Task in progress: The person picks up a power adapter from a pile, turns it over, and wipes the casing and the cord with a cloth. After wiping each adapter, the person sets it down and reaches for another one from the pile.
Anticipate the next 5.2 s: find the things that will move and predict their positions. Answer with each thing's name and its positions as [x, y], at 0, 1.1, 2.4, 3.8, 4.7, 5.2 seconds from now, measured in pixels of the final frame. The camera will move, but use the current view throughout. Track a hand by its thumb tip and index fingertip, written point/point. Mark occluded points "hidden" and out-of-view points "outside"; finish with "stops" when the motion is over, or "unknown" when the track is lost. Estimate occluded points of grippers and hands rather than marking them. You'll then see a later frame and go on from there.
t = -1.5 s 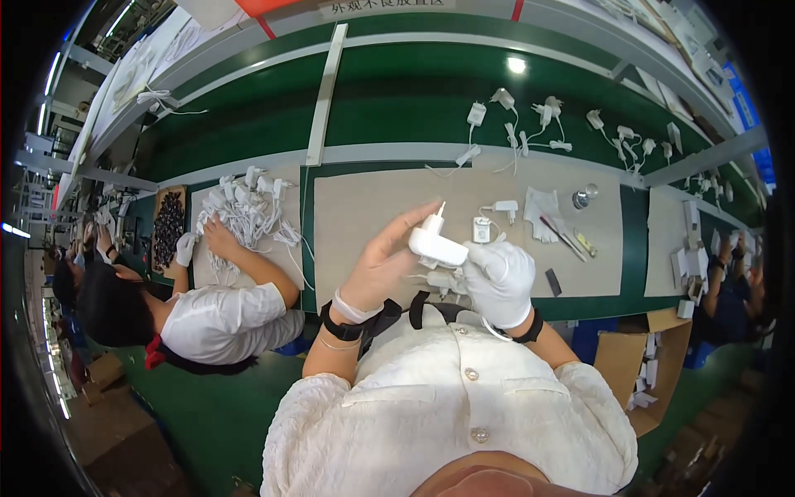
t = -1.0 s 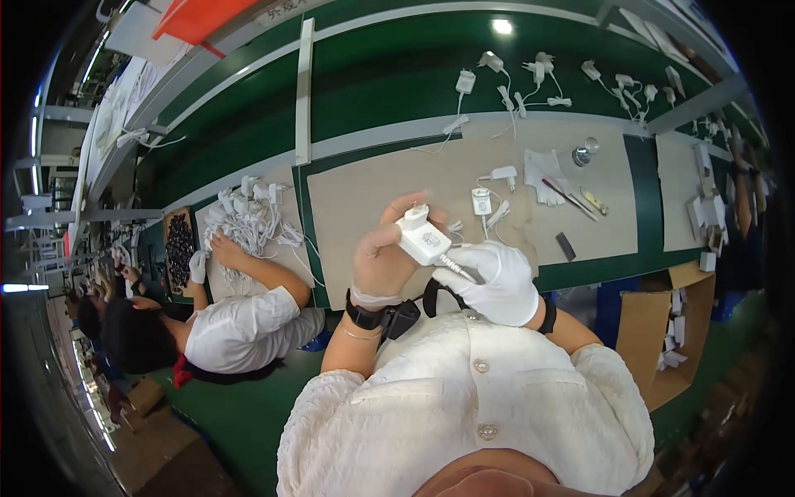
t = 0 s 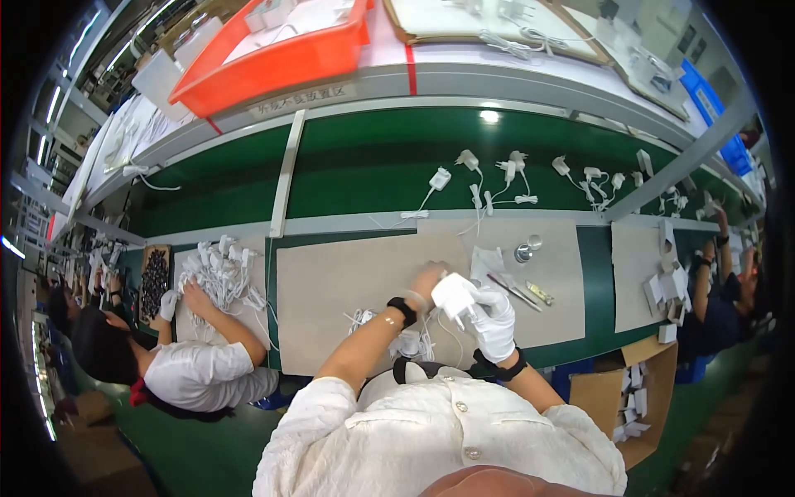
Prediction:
white power adapter with cord: [453, 296] [337, 195] stops
white power adapter with cord: hidden [308, 311] [371, 177] [312, 181] stops
white power adapter with cord: [409, 294] [409, 294] [409, 294] [333, 288] [392, 270] [358, 177]
white power adapter with cord: hidden hidden hidden hidden [362, 276] [341, 277]
left hand: [450, 291]/[451, 281] [289, 322]/[287, 288] [375, 317]/[374, 296] [340, 285]/[347, 272] [356, 283]/[352, 266] [341, 284]/[343, 271]
right hand: [464, 306]/[470, 298] [329, 331]/[337, 327] [377, 193]/[378, 196] [363, 299]/[362, 316] [435, 279]/[444, 303] [376, 185]/[378, 187]

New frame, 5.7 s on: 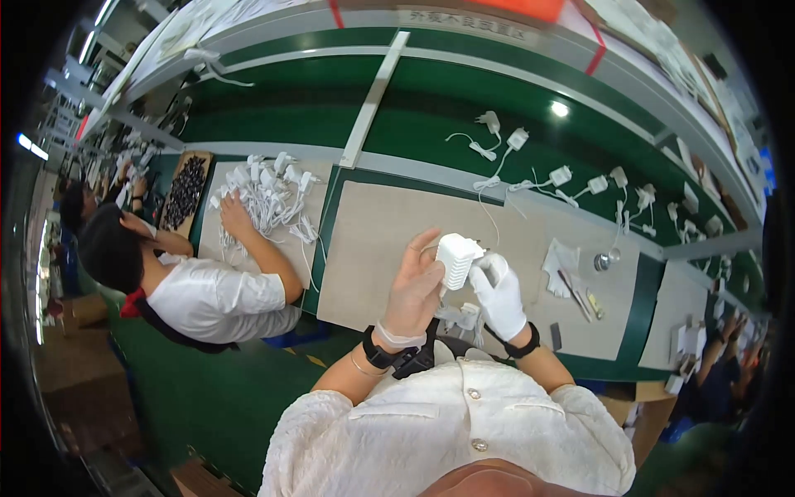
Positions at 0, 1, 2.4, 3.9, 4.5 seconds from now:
white power adapter with cord: [456, 258] [467, 254] [491, 219] [454, 288] [442, 301]
white power adapter with cord: hidden hidden [448, 273] [409, 260] [409, 260]
left hand: [436, 265]/[442, 232] [449, 265]/[456, 222] [450, 273]/[454, 264] [466, 306]/[476, 285] [457, 324]/[465, 297]
right hand: [467, 273]/[470, 258] [472, 279]/[463, 276] [495, 240]/[485, 247] [572, 250]/[587, 235] [531, 268]/[540, 254]

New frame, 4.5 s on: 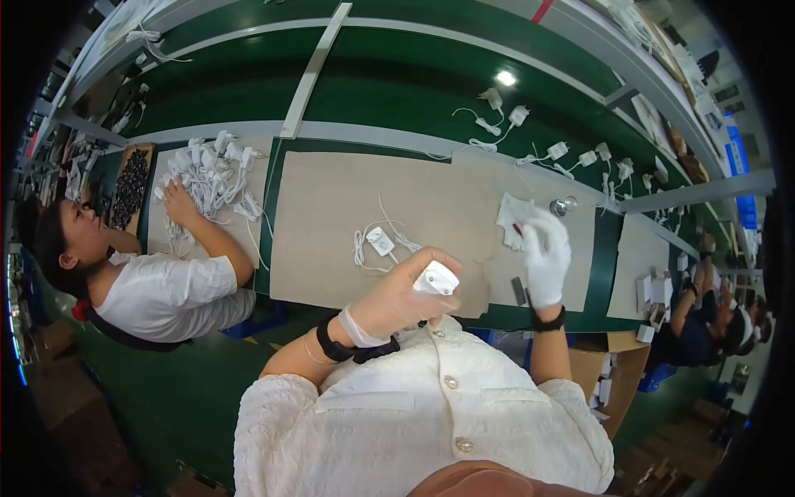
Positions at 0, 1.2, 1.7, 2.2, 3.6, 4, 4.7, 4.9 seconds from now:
white power adapter with cord: [436, 282] [438, 315] [428, 294] [429, 287] [411, 268] [420, 266] [402, 257] [410, 254]
left hand: [456, 307]/[461, 275] [439, 332]/[459, 296] [438, 315]/[448, 284] [440, 304]/[445, 274] [430, 275]/[428, 249] [438, 278]/[434, 249] [423, 275]/[417, 243] [428, 273]/[422, 241]
right hand: [522, 239]/[532, 224] [430, 306]/[427, 309] [456, 275]/[445, 274] [449, 292]/[446, 281] [550, 221]/[568, 206] [541, 220]/[553, 208] [453, 296]/[449, 289] [447, 276]/[454, 271]

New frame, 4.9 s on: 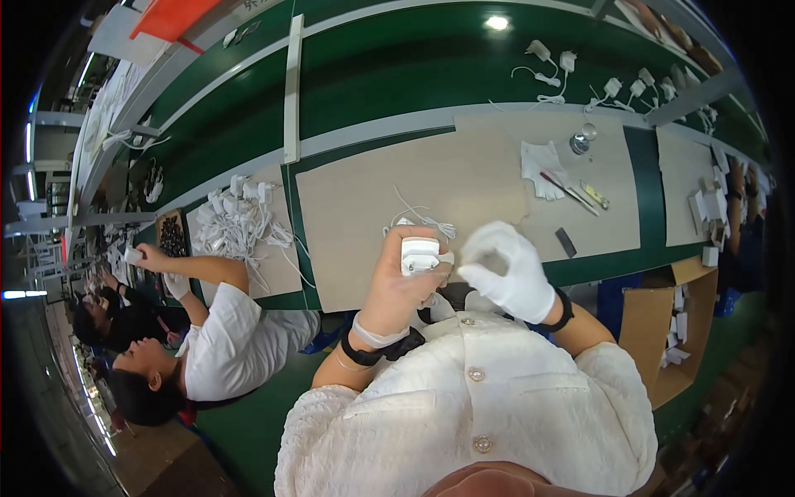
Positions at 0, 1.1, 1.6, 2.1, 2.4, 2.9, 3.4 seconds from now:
white power adapter with cord: [421, 255] [415, 261] [423, 291] [428, 303] stops
small yellow utility knife: [595, 195] hidden [574, 207] hidden hidden hidden hidden
left hand: [446, 271]/[431, 237] [429, 268]/[424, 232] [433, 299]/[442, 265] [439, 316]/[450, 287] [440, 312]/[449, 284] [437, 309]/[446, 281] [436, 316]/[444, 287]
right hand: [466, 270]/[472, 262] [600, 191]/[599, 191] [583, 189]/[578, 184] [483, 300]/[466, 289] [484, 300]/[464, 297] stops

